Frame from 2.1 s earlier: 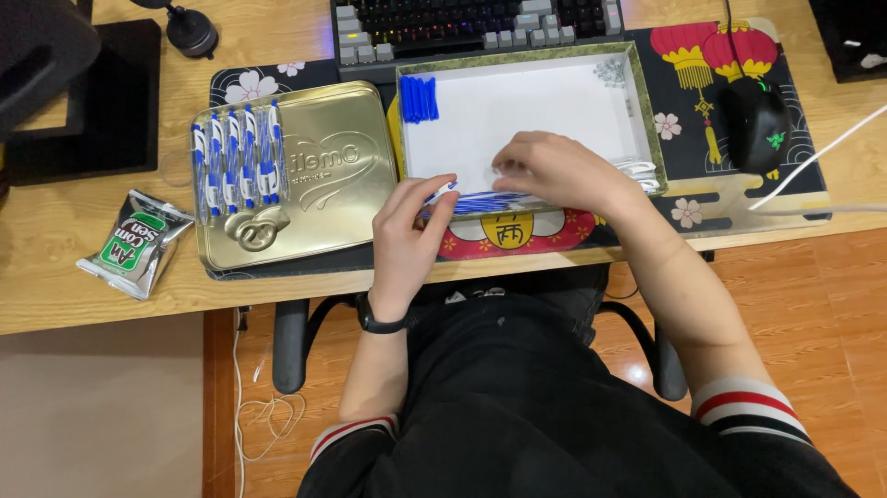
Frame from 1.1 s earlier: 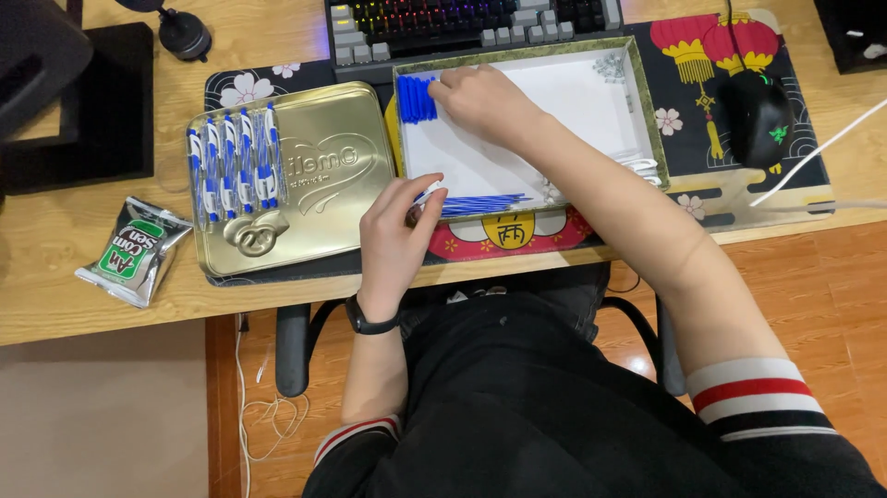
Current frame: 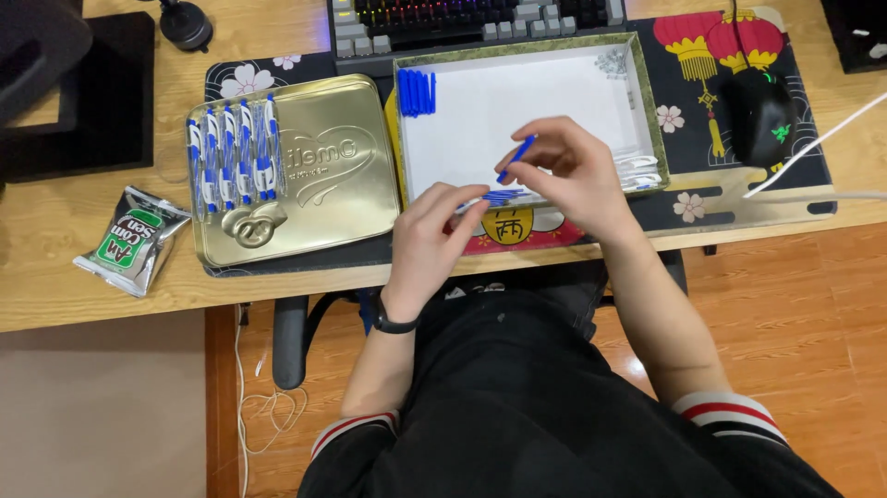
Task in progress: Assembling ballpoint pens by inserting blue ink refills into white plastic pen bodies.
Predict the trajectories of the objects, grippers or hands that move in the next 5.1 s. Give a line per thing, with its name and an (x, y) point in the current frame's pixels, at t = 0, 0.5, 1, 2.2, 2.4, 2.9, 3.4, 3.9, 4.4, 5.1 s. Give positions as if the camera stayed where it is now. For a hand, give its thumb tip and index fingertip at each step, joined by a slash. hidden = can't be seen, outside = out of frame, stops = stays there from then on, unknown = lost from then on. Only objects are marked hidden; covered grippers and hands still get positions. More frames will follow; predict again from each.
white and clear pen body: (468, 208) (495, 231) (503, 239) (502, 238) (500, 237) (506, 239) (488, 223) (463, 220) (462, 214) (466, 207)
blue pen plunger: (517, 158) (559, 221) (560, 232) (542, 237) (533, 237) (536, 242) (517, 223) hidden hidden hidden
left hand: (482, 203)/(487, 188) (514, 226)/(523, 212) (525, 237)/(534, 223) (524, 240)/(528, 223) (520, 238)/(521, 222) (524, 243)/(528, 226) (499, 226)/(500, 215) (477, 210)/(485, 201) (464, 210)/(479, 186) (473, 212)/(468, 171)
right hand: (509, 172)/(512, 137) (549, 212)/(545, 198) (548, 223)/(554, 211) (534, 234)/(534, 229) (537, 234)/(530, 231) (542, 244)/(530, 239) (555, 235)/(537, 218) (544, 242)/(524, 239) (537, 249)/(519, 245) (528, 257)/(508, 252)

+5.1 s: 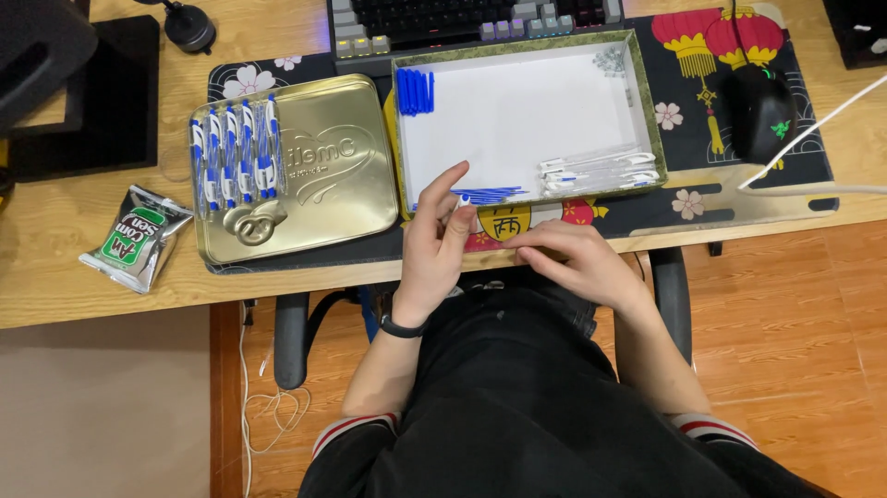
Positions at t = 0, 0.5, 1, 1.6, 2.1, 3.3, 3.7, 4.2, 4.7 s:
white and clear pen body: (459, 202) (460, 203) hidden hidden hidden (227, 186) (327, 159) (342, 163) (294, 150)
left hand: (465, 207)/(461, 166) (468, 207)/(471, 174) (443, 208)/(456, 229) (414, 211)/(437, 237) (412, 212)/(431, 210) (223, 182)/(233, 158) (322, 171)/(323, 159) (326, 193)/(336, 180) (292, 177)/(301, 168)
right hand: (522, 252)/(501, 247) (518, 254)/(499, 248) (517, 254)/(498, 251) (517, 256)/(500, 254) (517, 257)/(500, 256) (513, 259)/(497, 255) (514, 260)/(496, 254) (513, 262)/(494, 256) (543, 259)/(519, 256)

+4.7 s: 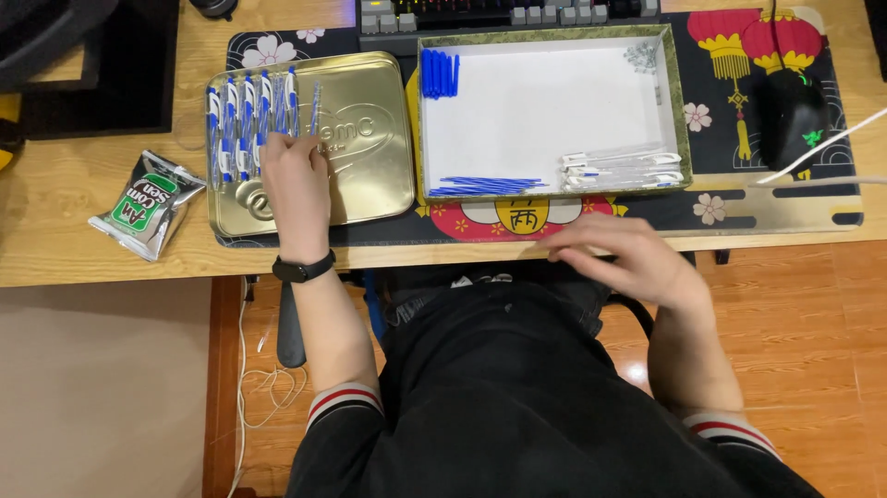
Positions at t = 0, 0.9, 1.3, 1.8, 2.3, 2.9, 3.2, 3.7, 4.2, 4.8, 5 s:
white and clear pen body: hidden hidden hidden (603, 170) (546, 211) (490, 203) (495, 208) (500, 212) (504, 214) (507, 203) (508, 204)
left hand: (308, 153)/(318, 144) (578, 331)/(605, 313) (693, 470)/(708, 440) (588, 424)/(659, 420) (553, 218)/(561, 186) (511, 207)/(517, 199) (519, 210)/(523, 203) (521, 214)/(528, 207) (527, 219)/(532, 210) (522, 204)/(536, 180) (526, 204)/(539, 192)
right hand: (562, 253)/(539, 248) (592, 161)/(586, 152) (600, 177)/(592, 159) (604, 174)/(599, 169) (560, 212)/(554, 203) (610, 96)/(622, 93) (625, 95)/(627, 102) (655, 105)/(642, 110) (640, 92)/(637, 93) (636, 117)/(626, 112) (599, 128)/(588, 110)

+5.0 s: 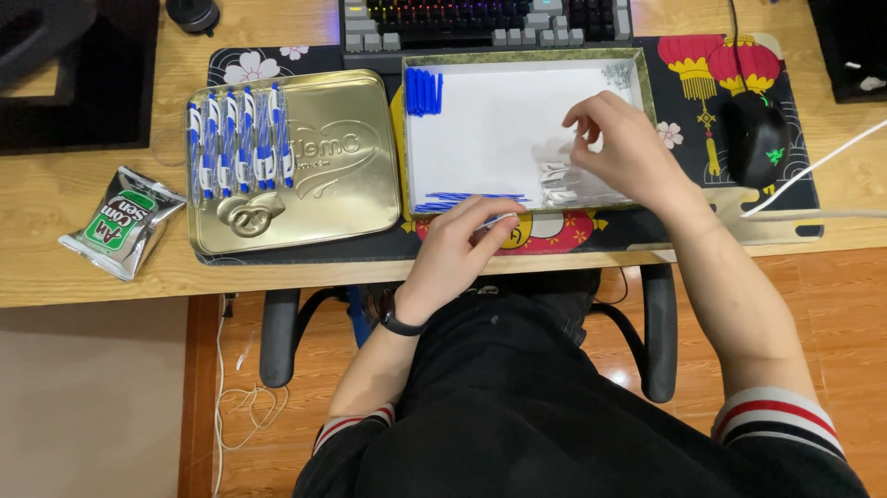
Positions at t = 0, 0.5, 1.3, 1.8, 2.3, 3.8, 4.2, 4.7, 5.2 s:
white and clear pen body: (495, 221) (499, 225) (491, 222) (496, 216) (498, 215) (545, 273) (537, 244) (456, 218) (504, 255)
thin blue ink refill: hidden hidden hidden hidden hidden hidden hidden (490, 176) (603, 224)
small metal spring: (571, 129) (522, 213) hidden hidden hidden hidden hidden hidden hidden
left hand: (513, 222)/(525, 210) (518, 230)/(522, 214) (514, 223)/(518, 206) (511, 218)/(521, 201) (509, 220)/(521, 201) (569, 276)/(577, 279) (558, 242)/(564, 246) (478, 215)/(494, 205) (522, 254)/(533, 246)
right hand: (579, 147)/(569, 130) (530, 216)/(520, 210) (529, 218)/(518, 214) (538, 152)/(530, 145) (508, 209)/(516, 196) (505, 191)/(504, 199) (516, 184)/(525, 188) (519, 221)/(513, 214) (539, 244)/(537, 241)

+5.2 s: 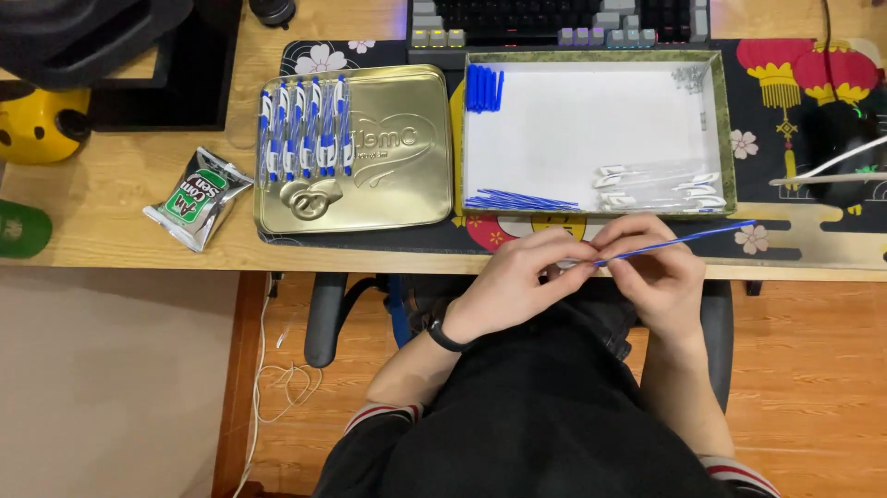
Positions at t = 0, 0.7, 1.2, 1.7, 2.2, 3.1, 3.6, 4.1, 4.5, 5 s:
white and clear pen body: (565, 266) (557, 253) (531, 238) (532, 230) (547, 229) (551, 235) stops
thin blue ink refill: (675, 242) (656, 242) (571, 225) hidden hidden hidden hidden hidden hidden hidden
blue pen plunger: (499, 90) (499, 90) (499, 90) (499, 90) (499, 90) (499, 90) (504, 96) (536, 108) (672, 107) (686, 101)
left hand: (585, 266)/(597, 259) (582, 253)/(588, 245) (568, 237)/(564, 201) (559, 232)/(560, 202) (564, 231)/(572, 214) (567, 238)/(576, 219) stops
right hand: (603, 257)/(600, 254) (640, 241)/(635, 235) (636, 164)/(626, 130) (654, 124)/(671, 93) (703, 127)/(705, 118) (587, 111)/(585, 102) (521, 109)/(514, 99) (550, 111)/(544, 102) (657, 125)/(675, 113) (718, 97)/(712, 118)

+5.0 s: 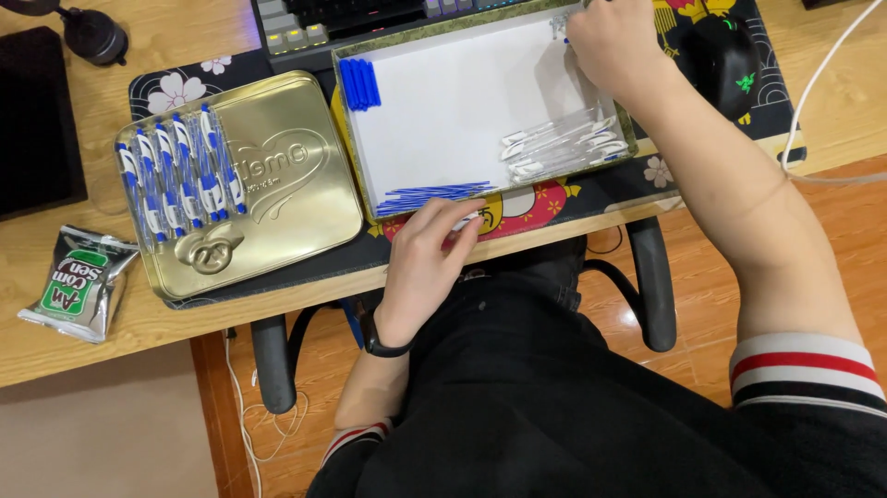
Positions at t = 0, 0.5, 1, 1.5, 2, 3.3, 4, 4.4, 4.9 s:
white and clear pen body: (464, 221) (446, 223) (464, 236) (469, 237) (462, 240) (449, 231) (287, 149) (282, 125) (250, 97)
blue pen plunger: (567, 40) (521, 117) (518, 215) (515, 212) (505, 214) (439, 238) (296, 133) (280, 114) (247, 89)
left hand: (476, 223)/(482, 201) (466, 214)/(472, 200) (487, 228)/(487, 213) (496, 230)/(495, 216) (487, 226)/(487, 215) (470, 236)/(460, 210) (294, 151)/(294, 134) (265, 147)/(278, 152) (235, 131)/(252, 123)
right hand: (599, 27)/(599, 51) (505, 129)/(488, 118) (498, 218)/(499, 206) (495, 219)/(500, 206) (487, 226)/(489, 208) (504, 214)/(485, 191) (532, 213)/(514, 205) (526, 227)/(508, 225) (528, 140)/(523, 129)

